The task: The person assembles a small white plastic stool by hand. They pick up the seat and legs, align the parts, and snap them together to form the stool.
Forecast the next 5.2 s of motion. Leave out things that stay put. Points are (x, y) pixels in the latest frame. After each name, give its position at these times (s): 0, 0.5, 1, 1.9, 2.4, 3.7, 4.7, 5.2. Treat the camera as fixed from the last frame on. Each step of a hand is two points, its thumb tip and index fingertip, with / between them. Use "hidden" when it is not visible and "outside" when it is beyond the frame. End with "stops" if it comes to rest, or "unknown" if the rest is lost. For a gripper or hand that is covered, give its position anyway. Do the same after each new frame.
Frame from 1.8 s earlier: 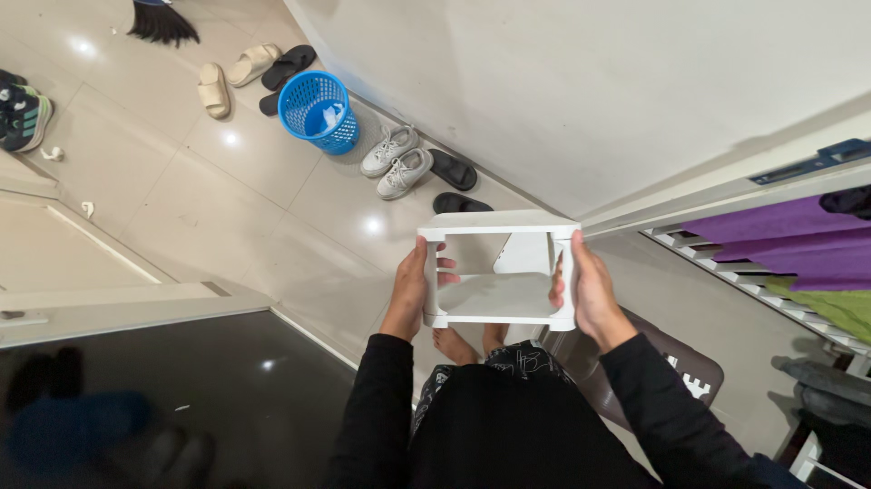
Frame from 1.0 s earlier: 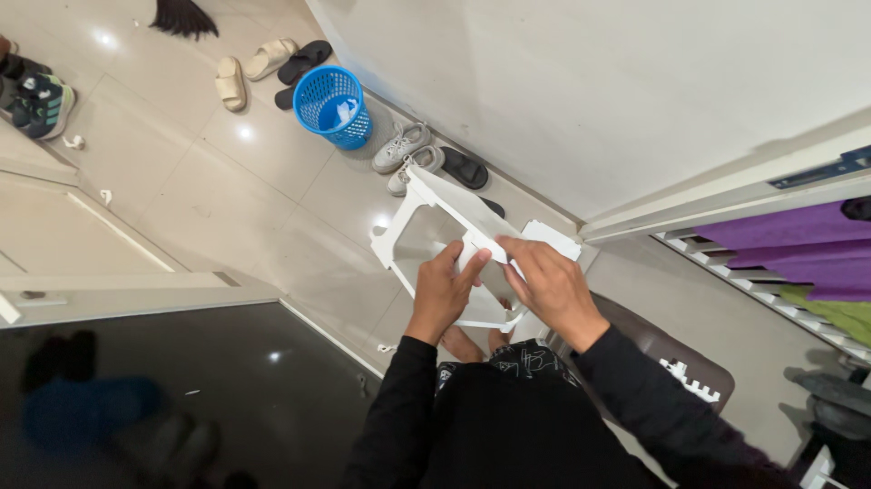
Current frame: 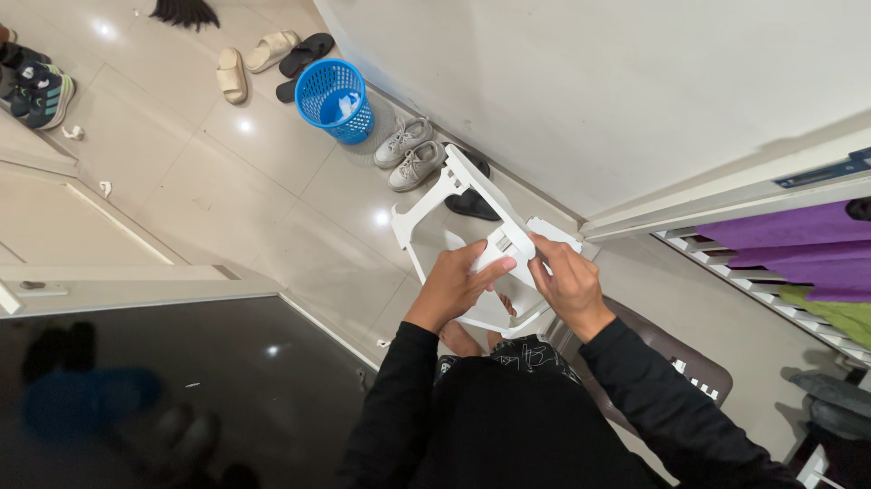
white plastic stool assembly: (470, 247) (468, 253) (472, 250) (473, 253) (473, 251) (495, 278) (521, 242) (491, 255)
left hand: (511, 264)/(501, 262) (510, 258)/(492, 272) (511, 258)/(497, 269) (515, 255)/(502, 257) (494, 242)/(509, 247) (483, 245)/(491, 232) (433, 264)/(447, 230) (494, 248)/(503, 221)
right hand: (533, 251)/(533, 233) (533, 253)/(533, 235) (532, 250)/(530, 232) (529, 251)/(529, 230) (523, 251)/(527, 215) (541, 253)/(516, 228) (549, 260)/(560, 247) (508, 280)/(521, 267)

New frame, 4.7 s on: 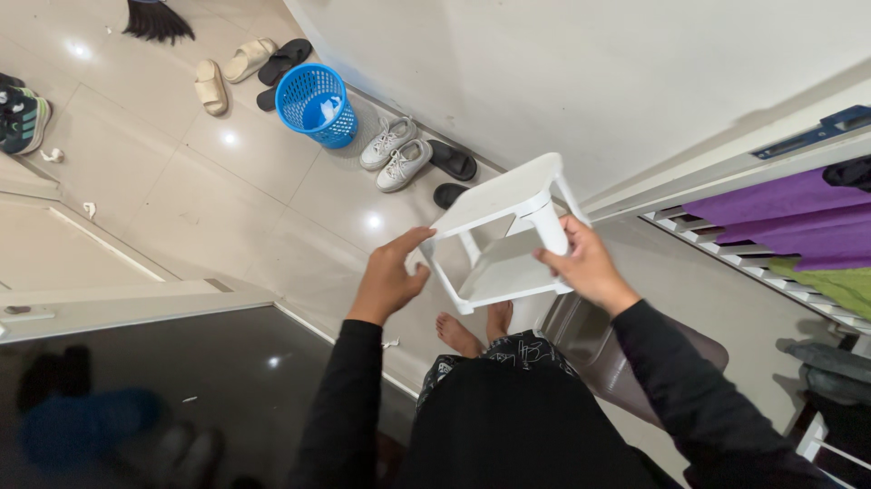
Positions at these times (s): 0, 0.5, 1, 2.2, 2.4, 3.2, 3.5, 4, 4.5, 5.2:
white plastic stool assembly: (506, 236) (477, 251) (479, 269) (490, 286) (493, 280) (508, 245) (500, 251) (485, 267) (488, 272) (492, 270)
left hand: (421, 265)/(432, 230) (480, 244)/(486, 217) (466, 252)/(481, 234) (479, 262)/(482, 249) (480, 270)/(482, 248) (437, 272)/(446, 241) (474, 238)/(474, 212) (455, 242)/(461, 225) stops
right hand: (536, 252)/(546, 238) (496, 275)/(508, 261) (511, 261)/(494, 224) (513, 267)/(501, 244) (509, 266)/(498, 240) (531, 243)/(545, 235) (511, 245)/(528, 239) (502, 238)/(502, 243) (501, 243)/(504, 251) (500, 240)/(507, 250)

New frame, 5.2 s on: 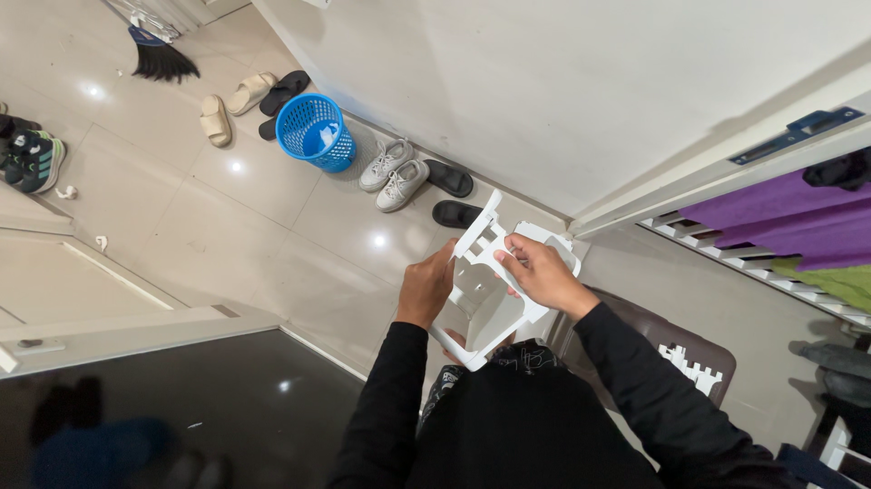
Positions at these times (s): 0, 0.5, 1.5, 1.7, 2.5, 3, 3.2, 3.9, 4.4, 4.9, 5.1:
white plastic stool assembly: (490, 283) (491, 284) (492, 289) (494, 288) (501, 288) (502, 290) (502, 288) (477, 292) (479, 303) stops
left hand: (454, 257)/(457, 241) (454, 261)/(462, 235) (454, 261)/(469, 236) (456, 260)/(468, 235) (458, 259)/(469, 233) (462, 262)/(479, 236) (465, 264)/(482, 237) (462, 263)/(479, 251) (482, 281)/(487, 257) (473, 272)/(481, 264) (466, 271)/(476, 258)
right hand: (496, 253)/(504, 263) (498, 255)/(498, 262) (495, 256)/(490, 263) (495, 258)/(492, 263) (483, 270)/(495, 272) (488, 268)/(496, 271) (490, 267)/(496, 268) (507, 280)/(491, 243) (513, 286)/(505, 256) (517, 285)/(504, 262) (517, 291)/(504, 253)

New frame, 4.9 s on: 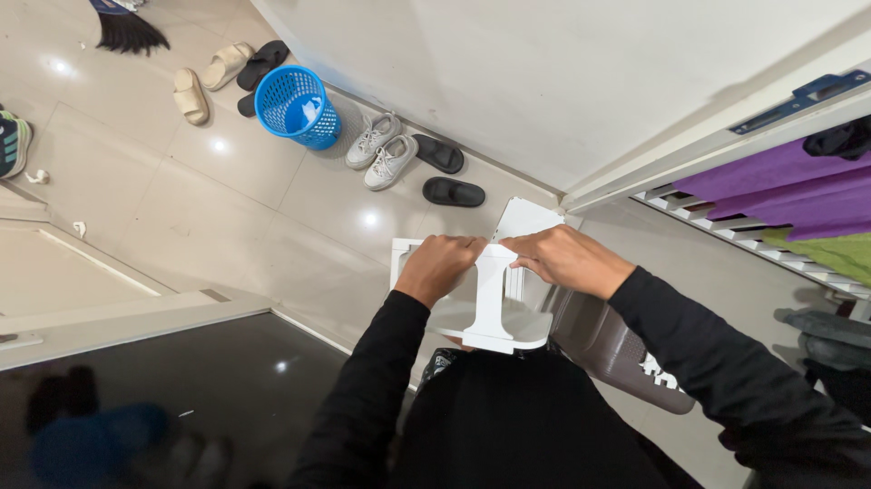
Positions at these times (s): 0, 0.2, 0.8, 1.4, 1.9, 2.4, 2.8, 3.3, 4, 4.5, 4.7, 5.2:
white plastic stool assembly: (476, 291) (480, 288) (504, 250) (501, 261) (505, 268) (528, 239) stops
left hand: (467, 254)/(475, 245) (460, 253)/(470, 240) (423, 248)/(435, 211) (456, 243)/(459, 228) (450, 240)/(445, 226) (463, 230)/(475, 204) (451, 227)/(461, 206) (451, 228)/(458, 206) (452, 233)/(459, 212) stops
right hand: (512, 267)/(498, 244) (513, 273)/(498, 234) (539, 220)/(538, 208) (566, 210)/(543, 183) (535, 230)/(525, 205) (518, 218)/(533, 205) (491, 239)/(496, 249) (488, 238)/(485, 248) (488, 230)/(484, 243) stops

